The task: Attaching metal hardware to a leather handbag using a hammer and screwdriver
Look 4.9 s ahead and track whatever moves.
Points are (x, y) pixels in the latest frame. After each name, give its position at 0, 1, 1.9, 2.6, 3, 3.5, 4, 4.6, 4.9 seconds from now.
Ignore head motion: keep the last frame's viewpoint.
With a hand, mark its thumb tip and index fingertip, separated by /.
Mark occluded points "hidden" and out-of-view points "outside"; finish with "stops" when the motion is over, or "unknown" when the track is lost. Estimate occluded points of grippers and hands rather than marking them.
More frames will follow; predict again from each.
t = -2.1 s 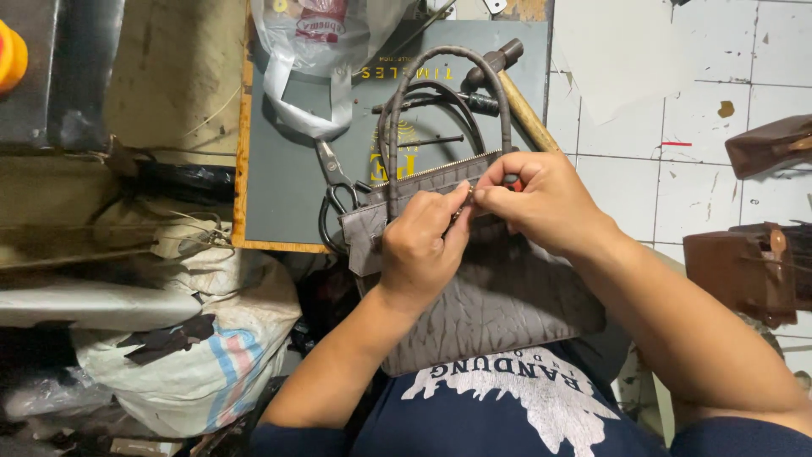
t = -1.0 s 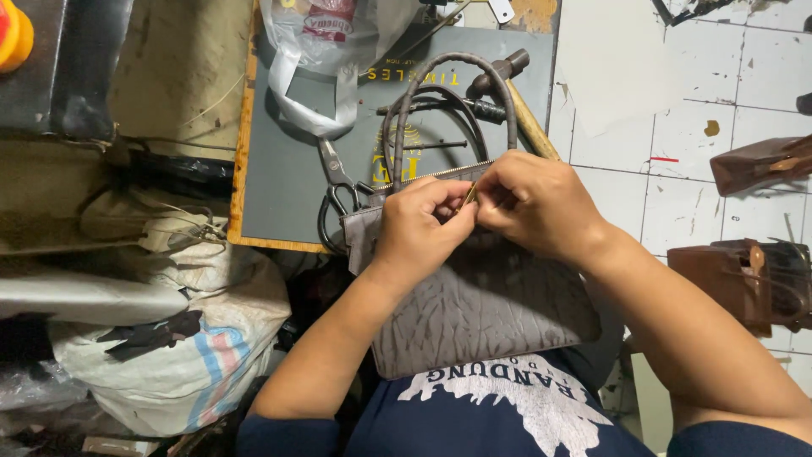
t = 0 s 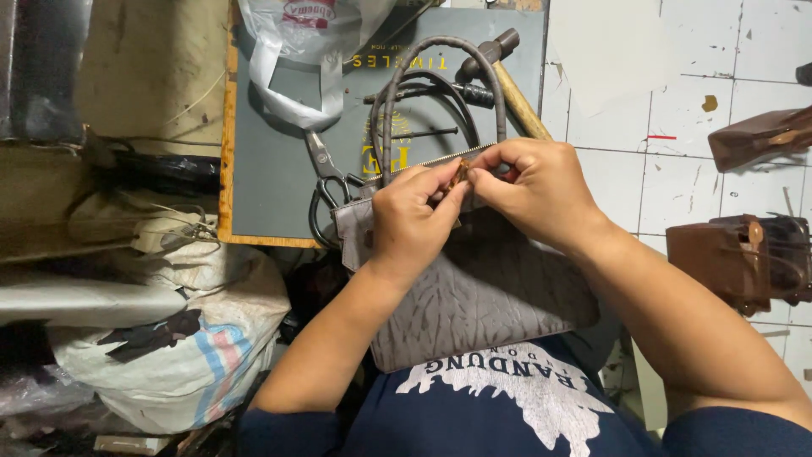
gold clasp plate with posts: (459, 173) (462, 166) (450, 163) hidden hidden (437, 170) (442, 158) (448, 143) (449, 134)
small red-handled screwdriver: (507, 174) (497, 168) hidden hidden hidden hidden hidden (492, 137) (492, 134)
left hand: (462, 183)/(460, 160) (464, 186)/(463, 154) (447, 180)/(457, 149) (451, 156)/(462, 135) (447, 133)/(456, 141) (440, 123)/(454, 136) (444, 120)/(456, 135) (443, 157)/(457, 153) (437, 144)/(439, 177)
right hand: (472, 172)/(473, 171) (471, 162)/(475, 163) (472, 153)/(472, 163) (464, 151)/(469, 155) (454, 166)/(459, 165) (444, 174)/(451, 172) (437, 163)/(446, 160) (455, 144)/(463, 147) (454, 136)/(464, 138)

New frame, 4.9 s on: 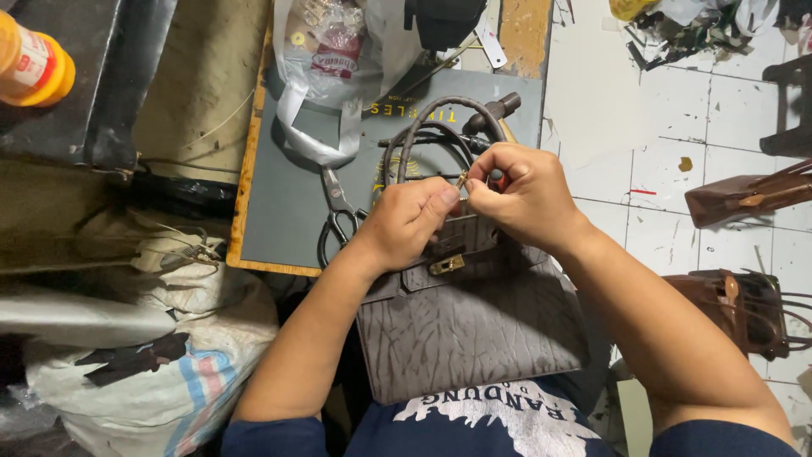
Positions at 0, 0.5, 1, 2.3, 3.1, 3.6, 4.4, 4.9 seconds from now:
gold clasp plate with posts: (462, 180) (453, 195) (457, 188) (456, 193) (453, 192) (451, 190) (450, 174) (448, 173)
small red-handled screwdriver: (500, 183) (494, 184) (488, 185) (497, 195) (488, 193) (484, 193) hidden hidden
left hand: (451, 189)/(450, 218) (447, 179)/(438, 213) (449, 171)/(460, 173) (447, 176)/(468, 175) (450, 185)/(453, 214) (437, 168)/(448, 177) (445, 184)/(449, 181) (439, 177)/(447, 185)
right hand: (465, 182)/(474, 185) (464, 189)/(468, 192) (461, 184)/(467, 184) (462, 197)/(472, 202) (468, 189)/(472, 193) (457, 189)/(463, 193) (448, 198)/(455, 197) (454, 193)/(462, 199)

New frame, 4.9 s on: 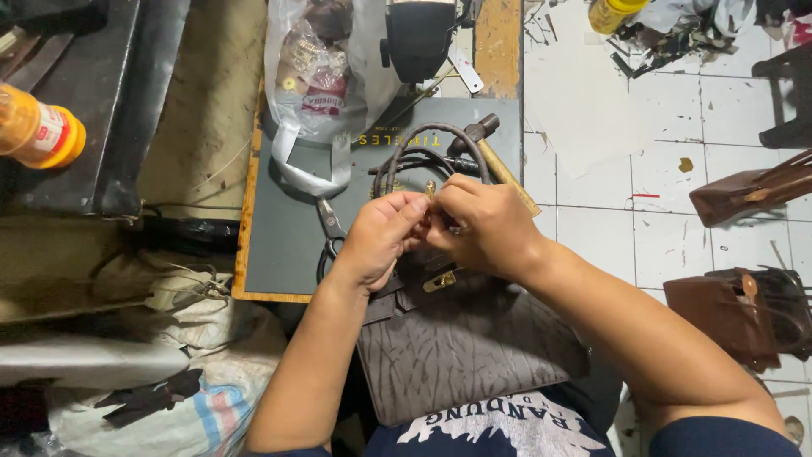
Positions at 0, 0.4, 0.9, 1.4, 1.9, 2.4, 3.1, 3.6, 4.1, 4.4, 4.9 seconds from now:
gold clasp plate with posts: (430, 194) (424, 191) (403, 191) (394, 208) (396, 207) (397, 203) (400, 202) (400, 202) (401, 197) (421, 195) (475, 213)
flat gold backing plate: hidden hidden (404, 191) (396, 208) (398, 207) (398, 204) (401, 204) (401, 203) (398, 196) (417, 194) (476, 213)
small red-handled screwdriver: hidden hidden hidden hidden hidden hidden hidden hidden (595, 241) (613, 251) (585, 182)
left hand: (422, 199)/(432, 206) (421, 194)/(429, 194) (408, 203)/(412, 193) (396, 218)/(401, 210) (398, 214)/(402, 207) (398, 210)/(401, 205) (400, 211)/(403, 205) (401, 210)/(403, 204) (403, 205)/(402, 196) (423, 203)/(421, 191) (469, 223)/(468, 217)
right hand: (436, 213)/(442, 217) (432, 206)/(438, 208) (478, 149)/(480, 149) (448, 137)/(448, 125) (448, 135)/(445, 130) (448, 129)/(444, 131) (443, 129)/(436, 130) (472, 94)/(471, 90) (565, 242)/(561, 225) (584, 251)/(581, 236) (489, 223)/(482, 202)

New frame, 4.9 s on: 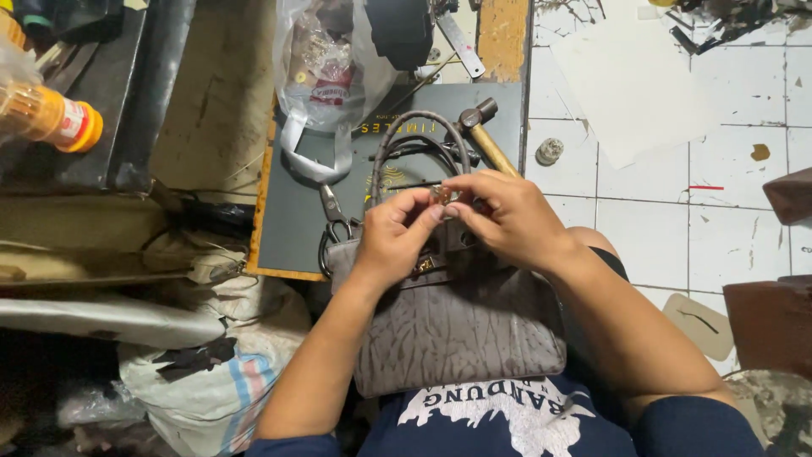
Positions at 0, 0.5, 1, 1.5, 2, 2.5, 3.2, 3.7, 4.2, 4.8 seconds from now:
gold clasp plate with posts: (441, 196) (407, 200) (410, 225) (482, 282) (476, 284) (486, 270) (508, 244) (466, 243) (400, 243) (384, 252)
flat gold backing plate: (448, 196) (515, 104) (505, 103) stops
small red-handled screwdriver: (576, 166) (549, 97) (551, 112) (528, 273) (520, 278) (539, 267) (563, 252) (505, 256) (447, 241) (435, 245)
left hand: (438, 205)/(440, 199) (415, 214)/(416, 201) (413, 228)/(420, 222) (456, 300)/(476, 290) (469, 298)/(475, 268) (451, 275)/(451, 264) (404, 275)/(400, 236) (396, 260)/(392, 243) (389, 259)/(384, 239) (381, 260)/(376, 240)
right hand: (452, 205)/(444, 183) (524, 96)/(529, 98) (522, 114)/(524, 104) (496, 296)/(476, 274) (490, 289)/(485, 279) (509, 274)/(503, 272) (522, 248)/(521, 240) (469, 257)/(466, 235) (411, 247)/(413, 230) (404, 246)/(406, 236)

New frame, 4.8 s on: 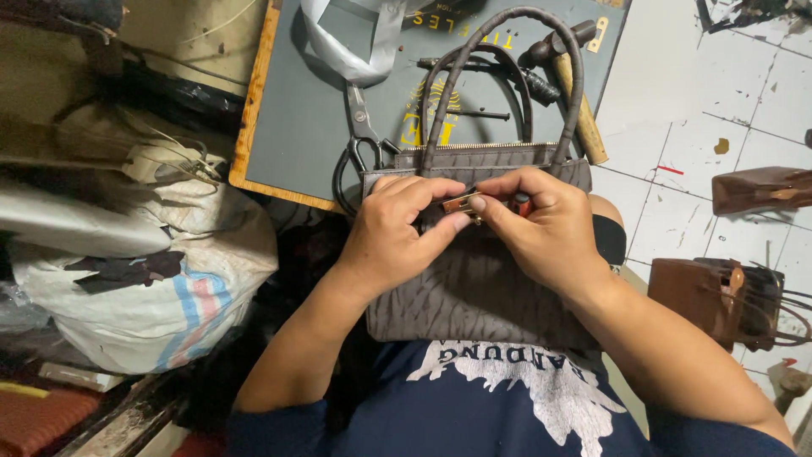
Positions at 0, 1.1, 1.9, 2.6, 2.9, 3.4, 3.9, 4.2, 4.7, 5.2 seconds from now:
gold clasp plate with posts: (458, 203) (462, 195) (461, 202) (468, 197) (465, 197) (457, 176) (445, 161) (442, 159) (444, 159) (461, 177)
small red-handled screwdriver: (521, 206) (523, 195) (523, 208) (530, 198) (527, 197) (670, 163) (678, 53) outside outside outside
left hand: (460, 215)/(462, 189) (452, 211)/(448, 195) (459, 210)/(461, 189) (463, 202)/(463, 191) (462, 206)/(465, 186) (446, 189)/(447, 183) (436, 174)/(438, 167) (433, 174)/(432, 167) (434, 173)/(434, 166) (449, 189)/(452, 179)
right hand: (478, 199)/(483, 186) (480, 198)/(480, 184) (480, 203)/(478, 187) (481, 200)/(482, 174) (481, 200)/(482, 180) (686, 111)/(652, 98) (743, 0)/(689, 36) outside outside (518, 183)/(503, 152)

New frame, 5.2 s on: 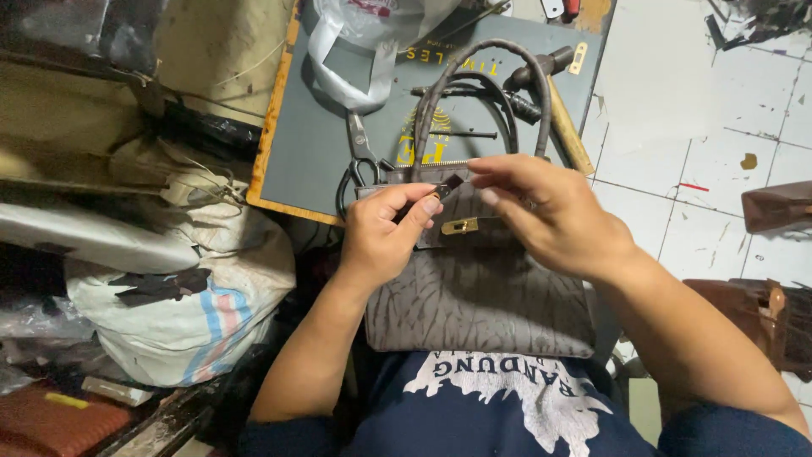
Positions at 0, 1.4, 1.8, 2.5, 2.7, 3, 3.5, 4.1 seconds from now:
grey textured leather handbag: (475, 261) (461, 267) (467, 267) (472, 262) (470, 262) (466, 269) (444, 267) (450, 269)
gold clasp plate with posts: (443, 190) (431, 199) (432, 200) (405, 186) (397, 211) (396, 218) (398, 221) (394, 204)
black-handled scissors: (362, 160) (362, 160) (362, 160) (362, 160) (362, 160) (362, 160) (347, 172) (335, 63)
left hand: (432, 201)/(435, 192) (429, 209)/(433, 187) (434, 208)/(439, 202) (398, 194)/(402, 191) (393, 214)/(396, 210) (390, 223)/(394, 218) (395, 224)/(395, 221) (389, 214)/(393, 212)
right hand: (490, 193)/(475, 166) (441, 203)/(441, 188) (437, 204)/(433, 194) (497, 144)/(497, 131) (460, 136)/(461, 132) (362, 142)/(379, 134) (331, 148)/(364, 127) (330, 8)/(355, 28)

